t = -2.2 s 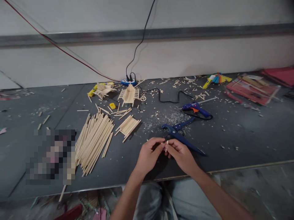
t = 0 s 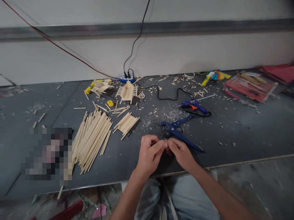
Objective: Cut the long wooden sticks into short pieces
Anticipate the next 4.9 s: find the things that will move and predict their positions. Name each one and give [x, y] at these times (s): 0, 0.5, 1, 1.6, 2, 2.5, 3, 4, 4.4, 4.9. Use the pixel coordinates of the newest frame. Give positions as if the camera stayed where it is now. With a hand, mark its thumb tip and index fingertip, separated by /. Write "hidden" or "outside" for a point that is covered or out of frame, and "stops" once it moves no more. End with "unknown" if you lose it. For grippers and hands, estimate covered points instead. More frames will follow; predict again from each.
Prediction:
left hand: [162, 147]/[166, 143] [165, 149]/[173, 148] [167, 150]/[173, 147] [165, 148]/[169, 147] stops
right hand: [168, 142]/[168, 148] [169, 144]/[171, 149] [169, 141]/[169, 145] [168, 143]/[167, 143] [168, 144]/[166, 143] [168, 144]/[166, 143] [168, 143]/[167, 144] stops

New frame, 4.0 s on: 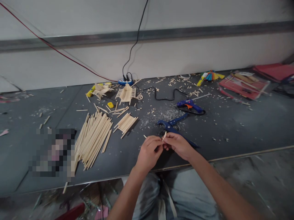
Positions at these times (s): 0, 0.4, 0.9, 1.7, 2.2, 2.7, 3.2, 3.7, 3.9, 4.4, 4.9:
short wooden stick: [164, 136] [164, 136] [164, 134] [159, 131] [156, 131] [155, 131] [155, 131] [154, 131] [154, 131] [156, 129] [156, 129]
left hand: [162, 145]/[165, 145] [162, 145]/[165, 145] [161, 144]/[164, 143] [156, 140]/[156, 137] [155, 139]/[159, 144] [154, 136]/[156, 144] [154, 136]/[156, 144] [153, 136]/[156, 144] [153, 136]/[156, 144] [154, 136]/[156, 140] [154, 138]/[154, 134]
right hand: [164, 140]/[164, 141] [164, 140]/[164, 142] [163, 139]/[163, 141] [158, 134]/[159, 137] [155, 134]/[157, 136] [154, 134]/[155, 137] [154, 133]/[155, 136] [153, 133]/[154, 137] [154, 133]/[153, 136] [154, 132]/[155, 135] [154, 131]/[155, 134]

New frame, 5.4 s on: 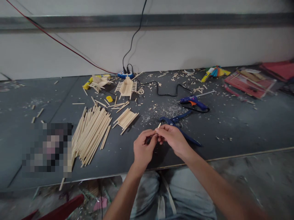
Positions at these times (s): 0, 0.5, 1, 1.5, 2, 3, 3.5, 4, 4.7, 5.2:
left hand: [156, 137]/[156, 132] [155, 137]/[157, 132] [155, 137]/[156, 133] [155, 138]/[157, 133] [155, 137]/[156, 133] [153, 134]/[157, 142] [153, 134]/[158, 142] [154, 135]/[158, 141] [155, 137]/[156, 131] [154, 136]/[155, 131]

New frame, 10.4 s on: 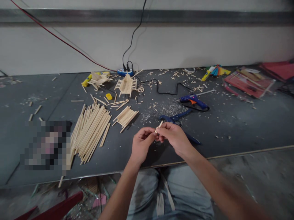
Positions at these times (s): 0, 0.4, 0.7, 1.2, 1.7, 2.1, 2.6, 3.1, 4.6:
short wooden stick: [160, 125] [159, 127] [160, 127] [161, 128] [158, 128] [158, 128] [152, 124] [157, 119] [158, 121]
blue cutting pliers: [175, 121] [175, 121] [175, 121] [175, 121] [175, 121] [178, 127] [179, 122] [178, 121] [176, 121]
left hand: [156, 134]/[155, 132] [155, 135]/[160, 139] [156, 133]/[159, 141] [158, 134]/[162, 140] [156, 133]/[158, 139] [155, 133]/[157, 140] [151, 128]/[153, 135] [154, 124]/[154, 132] [158, 124]/[156, 132]
right hand: [157, 130]/[159, 133] [156, 131]/[160, 134] [158, 130]/[159, 133] [159, 131]/[160, 134] [182, 122]/[181, 108] [188, 138]/[181, 113] [184, 126]/[182, 120] [182, 133]/[179, 135] [178, 129]/[183, 133]

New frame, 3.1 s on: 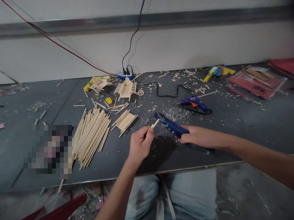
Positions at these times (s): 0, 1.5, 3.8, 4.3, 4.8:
short wooden stick: [155, 124] [156, 126] [146, 133] stops
blue cutting pliers: [175, 128] [176, 126] [180, 137] stops
left hand: [152, 129]/[152, 137] [157, 130]/[155, 137] [147, 136]/[146, 140] stops
right hand: [181, 140]/[179, 141] [178, 134]/[183, 138] unknown

